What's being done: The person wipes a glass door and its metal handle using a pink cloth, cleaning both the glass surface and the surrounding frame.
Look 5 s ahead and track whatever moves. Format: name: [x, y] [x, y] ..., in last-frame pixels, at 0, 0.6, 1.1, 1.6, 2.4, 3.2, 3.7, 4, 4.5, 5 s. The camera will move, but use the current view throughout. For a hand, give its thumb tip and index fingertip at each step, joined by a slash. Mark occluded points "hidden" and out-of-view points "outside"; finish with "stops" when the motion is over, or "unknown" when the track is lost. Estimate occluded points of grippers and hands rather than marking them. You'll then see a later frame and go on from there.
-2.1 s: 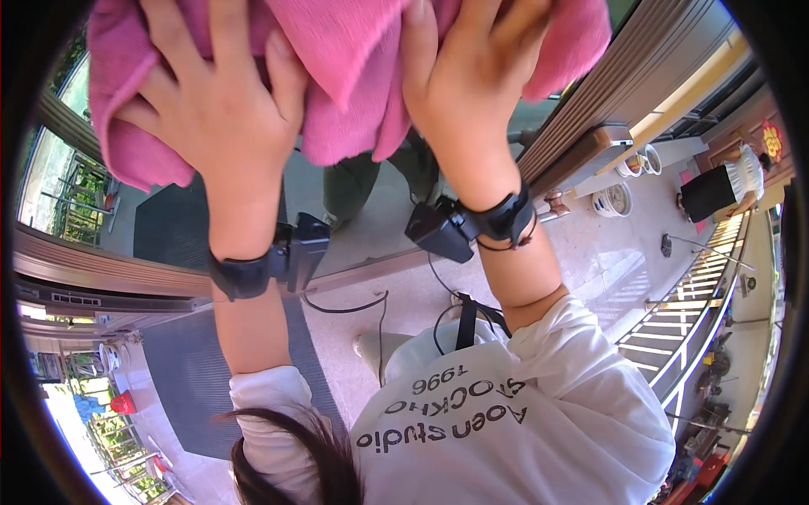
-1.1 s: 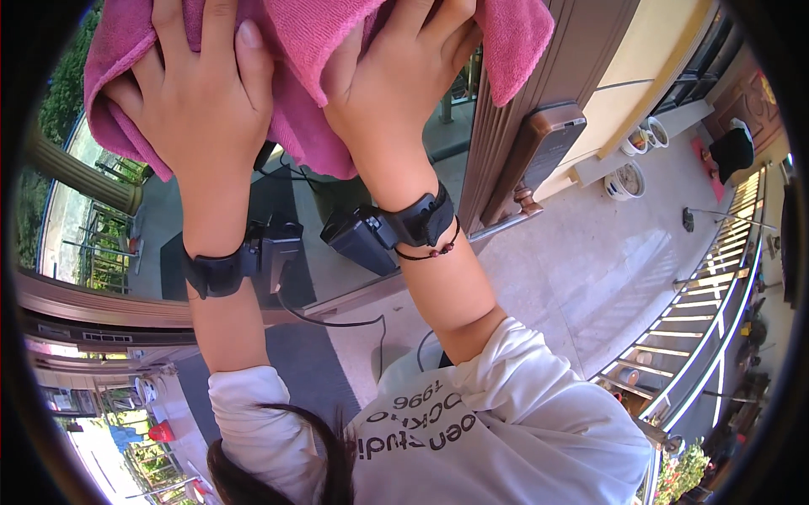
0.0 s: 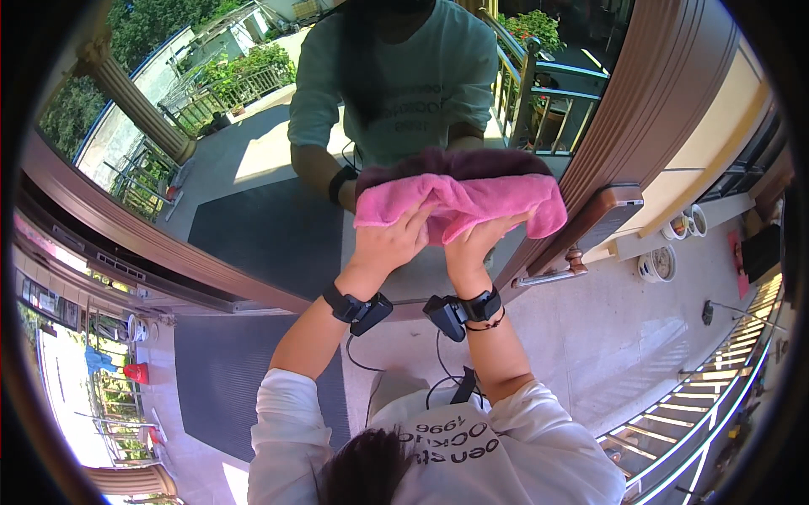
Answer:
pink cleaning cloth: [458, 202] [258, 95] [318, 198] [232, 216] [245, 218] [365, 287] [477, 280] [485, 274] [326, 269] [488, 249]
left hand: [417, 221]/[429, 199] [225, 120]/[175, 96] [313, 230]/[287, 211] [250, 230]/[228, 216] [266, 238]/[241, 228] [362, 290]/[367, 283] [451, 285]/[457, 279] [463, 281]/[470, 270] [318, 272]/[322, 265] [469, 247]/[481, 241]
right hand: [457, 199]/[513, 183] [279, 90]/[294, 32] [326, 195]/[320, 160] [226, 203]/[212, 178] [251, 206]/[221, 185] [369, 296]/[358, 294] [480, 286]/[477, 277] [470, 294]/[469, 271] [342, 285]/[320, 279] [468, 303]/[459, 265]

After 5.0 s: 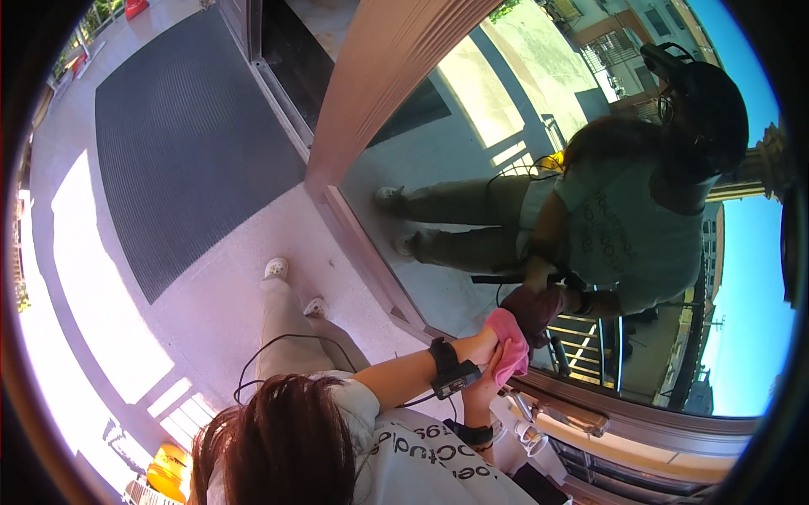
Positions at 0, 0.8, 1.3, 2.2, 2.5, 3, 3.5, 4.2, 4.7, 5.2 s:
pink cleaning cloth: [509, 342] [262, 198] [369, 183] [486, 335] [431, 238] [399, 137] [447, 162] [445, 256] [518, 274] [405, 264]
left hand: [489, 314]/[498, 320] [266, 175]/[276, 186] [372, 185]/[378, 180] [482, 323]/[483, 326] [418, 207]/[423, 213] [385, 117]/[391, 116] [436, 140]/[444, 141] [432, 233]/[439, 230] [513, 257]/[519, 251] [400, 248]/[402, 244]
right hand: [469, 357]/[503, 339] [286, 218]/[309, 207] [397, 208]/[369, 209] [494, 349]/[492, 341] [450, 257]/[444, 251] [415, 162]/[410, 157] [464, 192]/[459, 181] [468, 270]/[464, 262] [532, 290]/[525, 285] [415, 267]/[415, 265]

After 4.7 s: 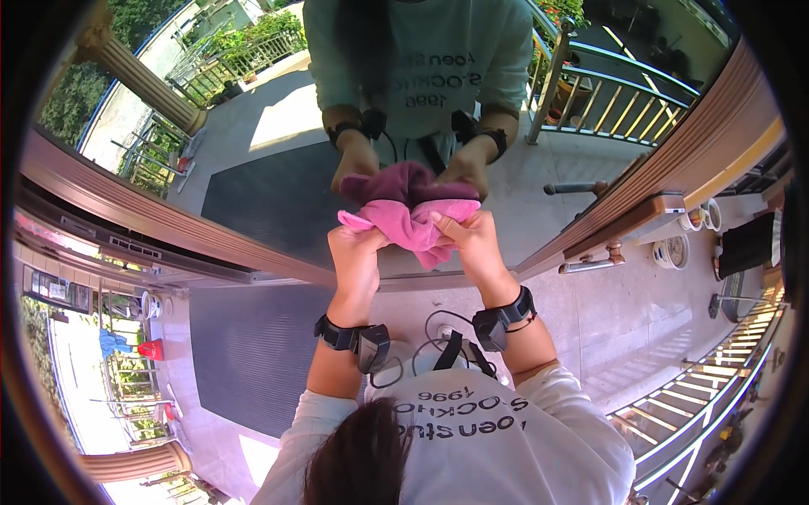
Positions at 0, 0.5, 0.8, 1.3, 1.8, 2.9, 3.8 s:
pink cleaning cloth: [411, 227] [432, 267] [420, 234] [461, 258] [394, 262] [310, 264] [214, 284]
left hand: [390, 227]/[391, 217] [415, 265]/[413, 261] [407, 235]/[409, 227] [450, 259]/[450, 253] [368, 260]/[370, 258] [276, 297]/[293, 296] [197, 284]/[203, 283]
right hand: [434, 219]/[429, 222] [440, 260]/[439, 258] [451, 226]/[445, 223] [480, 247]/[477, 250] [423, 249]/[422, 252] [334, 230]/[344, 218] [220, 265]/[222, 264]

